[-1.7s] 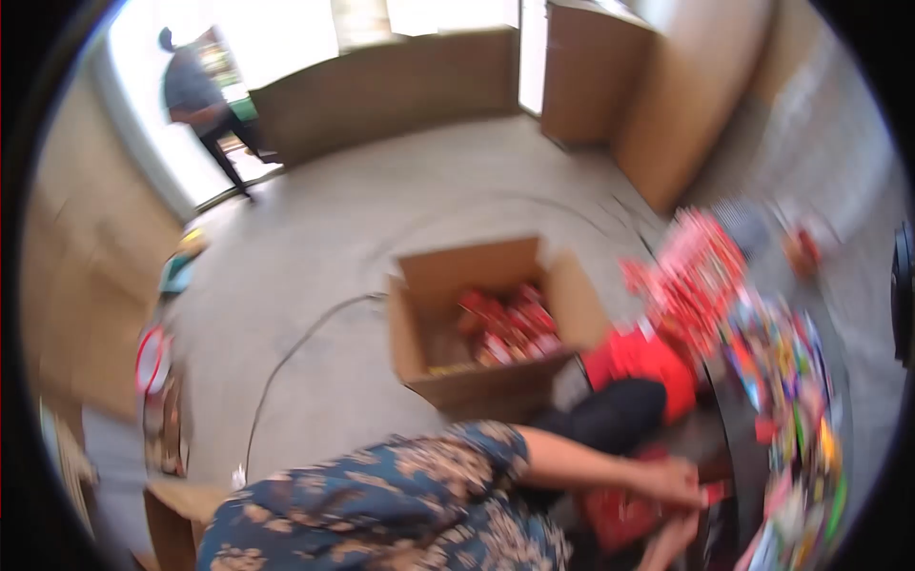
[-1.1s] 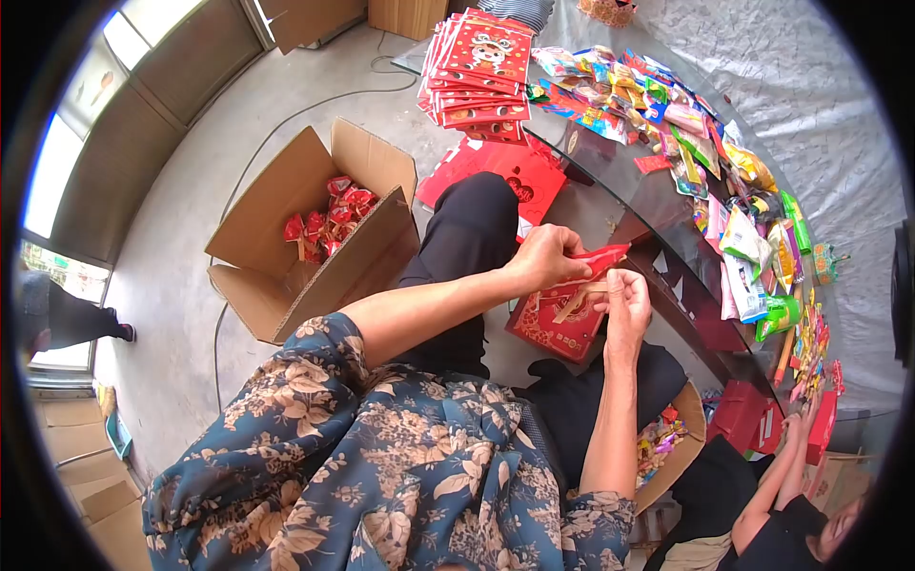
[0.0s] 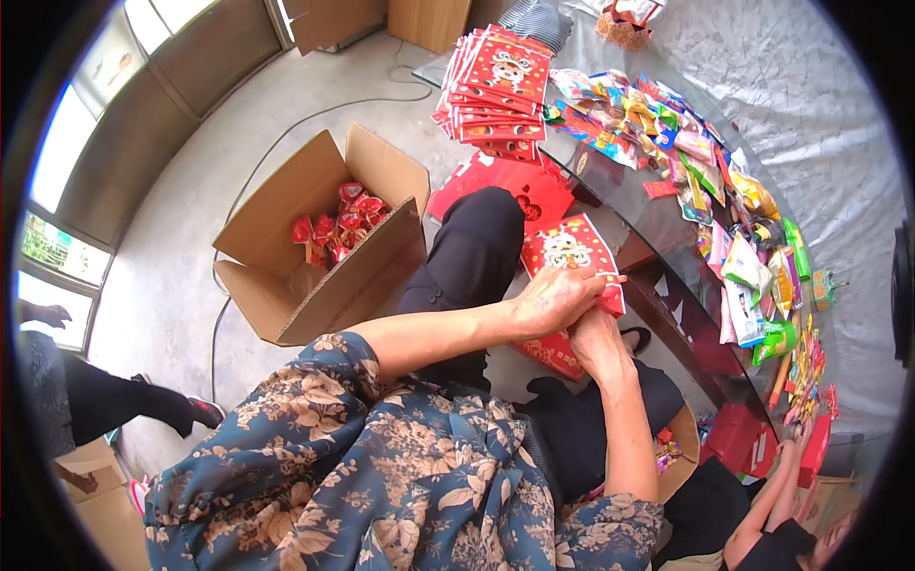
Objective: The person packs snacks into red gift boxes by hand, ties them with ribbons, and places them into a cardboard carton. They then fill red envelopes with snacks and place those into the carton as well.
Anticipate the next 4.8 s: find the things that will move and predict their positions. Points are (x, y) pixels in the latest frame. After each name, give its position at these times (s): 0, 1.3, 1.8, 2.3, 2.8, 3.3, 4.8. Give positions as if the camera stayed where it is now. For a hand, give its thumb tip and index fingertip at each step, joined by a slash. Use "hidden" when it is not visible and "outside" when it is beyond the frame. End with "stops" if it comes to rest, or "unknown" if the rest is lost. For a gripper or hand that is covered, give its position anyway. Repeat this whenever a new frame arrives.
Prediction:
red cartoon gift pouch with ribbon: (575, 263) (568, 294) (577, 286) (592, 279) (566, 295) hidden (632, 286)
blue and orange snack packet: (598, 140) (598, 140) (598, 140) (674, 154) (613, 275) (596, 304) (592, 348)
left hand: (589, 300)/(597, 290) (570, 273)/(567, 267) (574, 264)/(575, 257) (577, 255)/(581, 251) (605, 276)/(609, 275) (607, 300)/(611, 297) (584, 318)/(623, 320)
right hand: (576, 317)/(571, 309) (625, 213)/(625, 186) (620, 161)/(621, 138) (700, 190)/(694, 173) (640, 310)/(636, 296) (609, 307)/(612, 296) (609, 345)/(608, 329)

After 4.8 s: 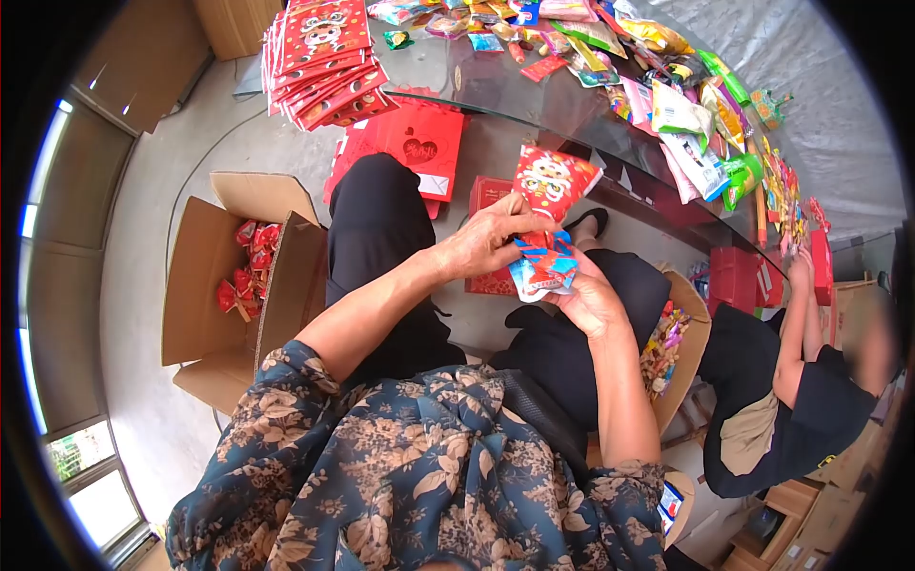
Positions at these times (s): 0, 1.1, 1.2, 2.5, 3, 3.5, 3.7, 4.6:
red cartoon gift pouch with ribbon: (550, 188) (496, 274) (495, 274) (514, 283) (498, 255) (501, 264) (508, 261) (491, 230)
blue and orange snack packet: (543, 266) (549, 263) (547, 264) (568, 234) (583, 274) (562, 288) (544, 294) (520, 293)
left hand: (514, 246)/(557, 230) (543, 226)/(528, 244) (539, 227)/(526, 243) (535, 248)/(538, 249) (510, 233)/(516, 224) (510, 240)/(505, 230) (519, 244)/(513, 231) (523, 257)/(523, 245)
right hand: (556, 262)/(548, 242) (580, 234)/(579, 245) (581, 235)/(580, 247) (580, 246)/(579, 238) (598, 285)/(595, 275) (575, 306)/(583, 315) (557, 309)/(568, 312) (532, 277)/(535, 275)

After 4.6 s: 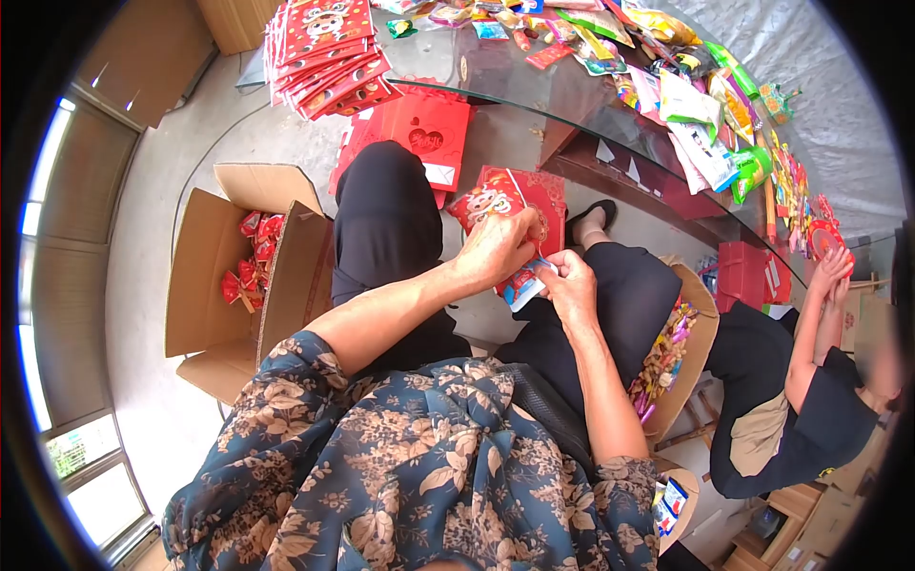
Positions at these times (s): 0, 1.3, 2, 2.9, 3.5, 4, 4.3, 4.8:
red cartoon gift pouch with ribbon: (496, 218) (545, 264) (563, 257) (547, 228) (544, 225) (557, 228) (559, 223) (560, 232)
left hand: (528, 246)/(529, 234) (528, 240)/(523, 232) (539, 290)/(549, 270) (525, 228)/(526, 223) (525, 231)/(528, 223) (536, 233)/(533, 229) (539, 230)/(546, 226) (530, 231)/(542, 220)
right hand: (538, 267)/(542, 265) (570, 258)/(576, 259) (585, 252)/(588, 254) (622, 223)/(618, 221) (622, 111)/(618, 105) (547, 23)/(544, 15) outside (476, 13)/outside

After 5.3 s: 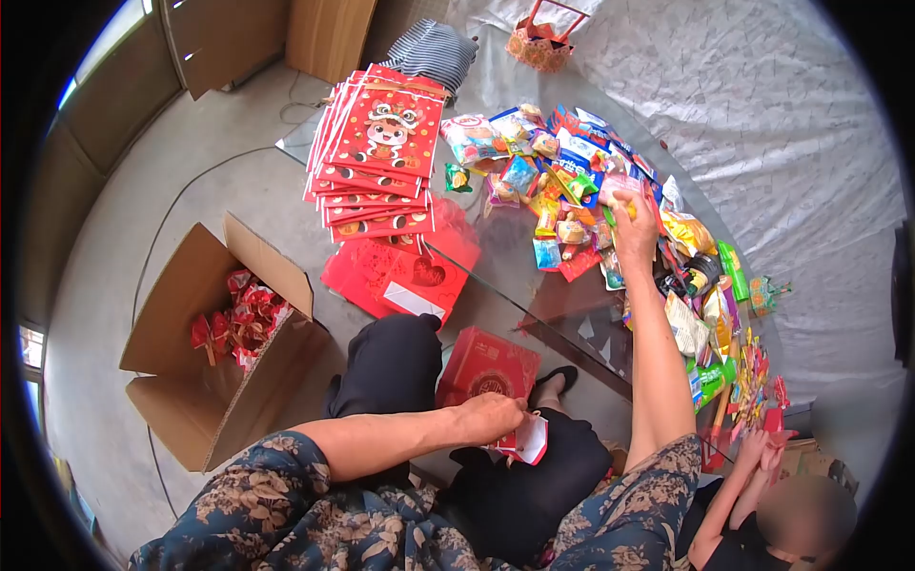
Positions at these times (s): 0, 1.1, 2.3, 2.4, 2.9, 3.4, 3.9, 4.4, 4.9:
small flat red snack packet: (579, 264) (595, 378) hidden hidden hidden hidden hidden hidden hidden
small yellow wrapped snack: (622, 210) (595, 404) hidden hidden hidden hidden hidden hidden hidden
purple and yellow wrapped candy: (632, 311) (632, 311) (632, 311) (632, 311) (632, 311) (630, 315) (638, 300) (541, 431) hidden
left hand: (504, 425)/(520, 419) (509, 425)/(511, 423) (498, 438)/(504, 435) (498, 440)/(503, 437) (497, 432)/(499, 431) (495, 428)/(502, 426) (495, 421)/(499, 417) (500, 431)/(503, 430) (496, 439)/(502, 435)
right hand: (616, 207)/(618, 199) (601, 383)/(600, 379) (534, 433)/(542, 433) (544, 426)/(549, 427) (572, 420)/(575, 412) (628, 331)/(636, 314) (637, 305)/(642, 309) (558, 435)/(555, 439) (560, 438)/(560, 438)

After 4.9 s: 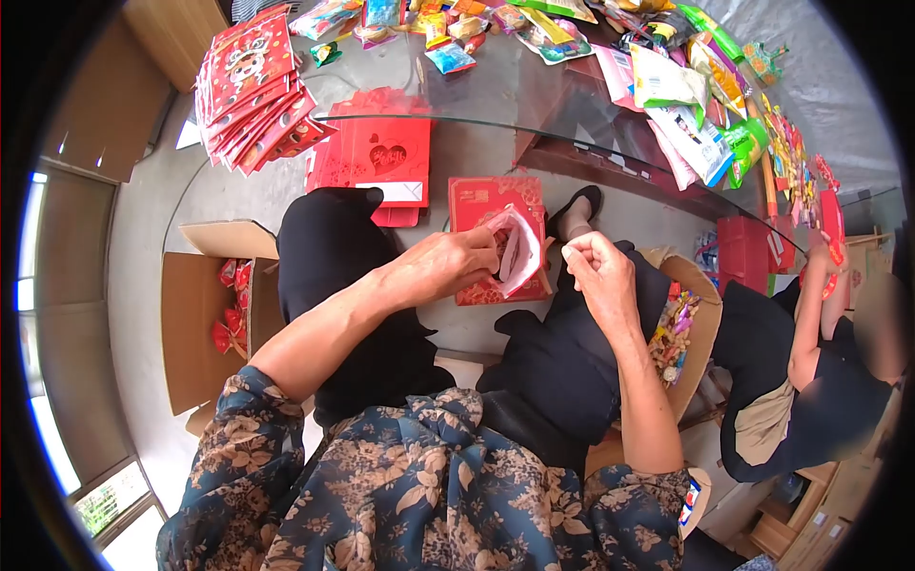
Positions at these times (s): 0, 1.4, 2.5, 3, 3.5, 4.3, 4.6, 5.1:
red cartoon gift pouch with ribbon: (512, 253) (503, 248) (500, 250) (501, 241) (494, 250) (495, 231) (490, 225) (488, 220)
long yellow snack sachet: (546, 26) (574, 83) hidden hidden hidden hidden hidden hidden
left hand: (485, 279)/(490, 271) (480, 263)/(484, 257) (481, 280)/(486, 272) (465, 266)/(470, 263) (490, 248)/(496, 240) (504, 258)/(512, 263) (502, 254)/(511, 258) (498, 249)/(507, 254)
right hand: (571, 251)/(571, 251) (606, 87)/(605, 98) (563, 285)/(567, 270) (529, 264)/(529, 253) (511, 265)/(509, 273) (502, 287)/(502, 297) (507, 282)/(505, 294) (516, 264)/(508, 276)

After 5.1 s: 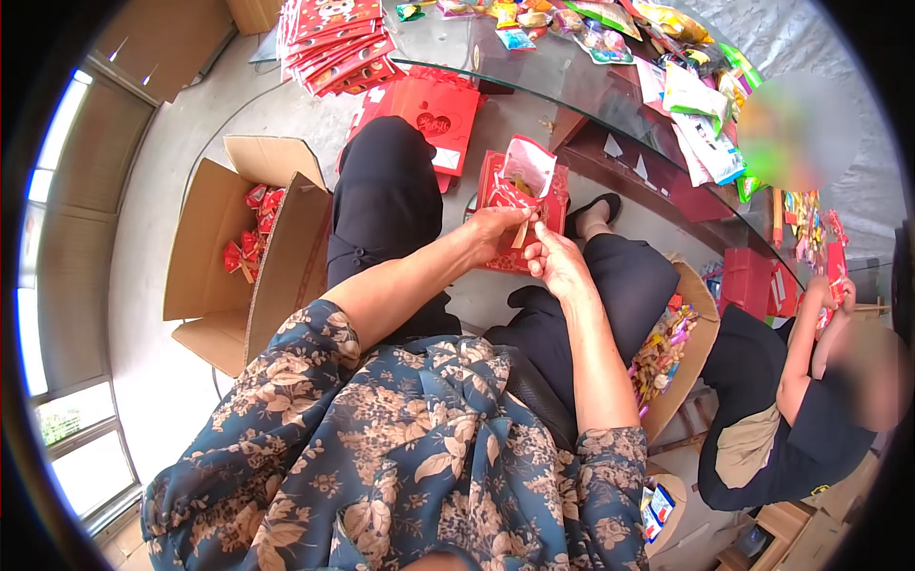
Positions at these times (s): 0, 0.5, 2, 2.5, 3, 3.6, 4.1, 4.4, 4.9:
red cartoon gift pouch with ribbon: (522, 180) (522, 179) (538, 190) (530, 196) (515, 200) (506, 190) (498, 171) (495, 169) (502, 179)
left hand: (525, 209)/(532, 217) (526, 208)/(536, 214) (524, 203)/(532, 212) (536, 229)/(537, 231) (527, 209)/(532, 211) (514, 204)/(517, 202) (465, 184)/(466, 183) (464, 184)/(465, 183) (481, 191)/(482, 190)
right hand: (540, 221)/(530, 233) (532, 229)/(522, 244) (548, 226)/(545, 220) (528, 233)/(518, 233) (497, 263)/(492, 267) (520, 221)/(508, 219) (398, 201)/(392, 202) (383, 195)/(378, 197) (451, 199)/(442, 200)

